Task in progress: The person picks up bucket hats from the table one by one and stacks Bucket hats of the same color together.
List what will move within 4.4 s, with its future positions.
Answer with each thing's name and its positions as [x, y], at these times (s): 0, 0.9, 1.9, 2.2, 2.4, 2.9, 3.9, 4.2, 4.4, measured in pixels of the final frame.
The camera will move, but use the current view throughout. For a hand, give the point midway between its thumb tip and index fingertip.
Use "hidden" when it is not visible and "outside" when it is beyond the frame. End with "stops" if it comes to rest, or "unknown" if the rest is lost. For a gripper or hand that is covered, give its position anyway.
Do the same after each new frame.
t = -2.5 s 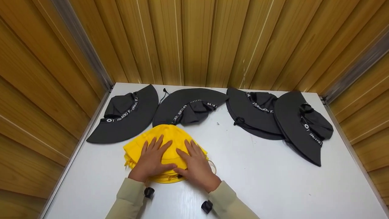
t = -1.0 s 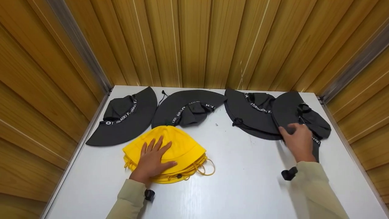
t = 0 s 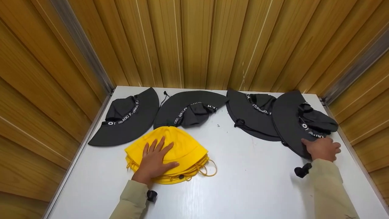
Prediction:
black bucket hat with lettered band: [302, 123] [299, 116] [260, 135] [255, 146] [252, 145] [250, 141] [250, 136] [252, 137] [255, 141]
right hand: [319, 143] [318, 135] [301, 156] [300, 164] [301, 163] [299, 155] [295, 146] unknown

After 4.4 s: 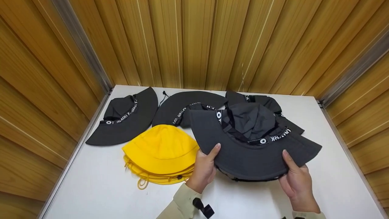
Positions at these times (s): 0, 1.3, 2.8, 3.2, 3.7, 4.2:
black bucket hat with lettered band: [253, 141] [260, 160] [257, 159] stops
black bucket hat with lettered band: [267, 104] [267, 104] [267, 104] [267, 104] [259, 113] [258, 112]
left hand: [221, 141] [241, 179] [250, 174] stops

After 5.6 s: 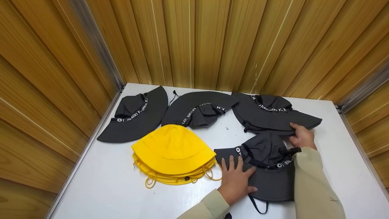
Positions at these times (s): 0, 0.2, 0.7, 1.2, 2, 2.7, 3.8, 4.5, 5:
black bucket hat with lettered band: [272, 113] [273, 114] [289, 109] [302, 104] [281, 128] [273, 143] [272, 164] stops
right hand: [298, 124] [300, 124] [318, 115] [336, 119] [321, 141] [308, 153] [310, 173] [316, 176] [297, 165]

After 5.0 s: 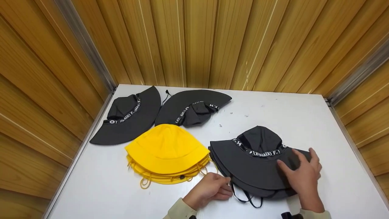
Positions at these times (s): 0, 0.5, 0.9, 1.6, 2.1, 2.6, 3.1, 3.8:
left hand: [235, 184] [230, 182] [225, 146] [194, 115] [187, 116] stops
right hand: [289, 158] [252, 167] stops

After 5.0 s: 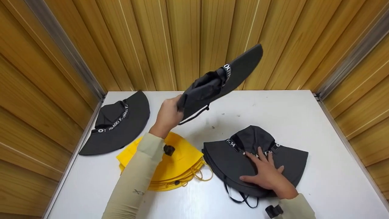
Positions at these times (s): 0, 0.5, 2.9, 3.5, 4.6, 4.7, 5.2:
black bucket hat with lettered band: [216, 85] [232, 109] [231, 153] [256, 151] [258, 158] stops
left hand: [188, 106] [199, 130] [182, 141] [204, 140] [218, 145] stops
right hand: [247, 167] [256, 147] unknown

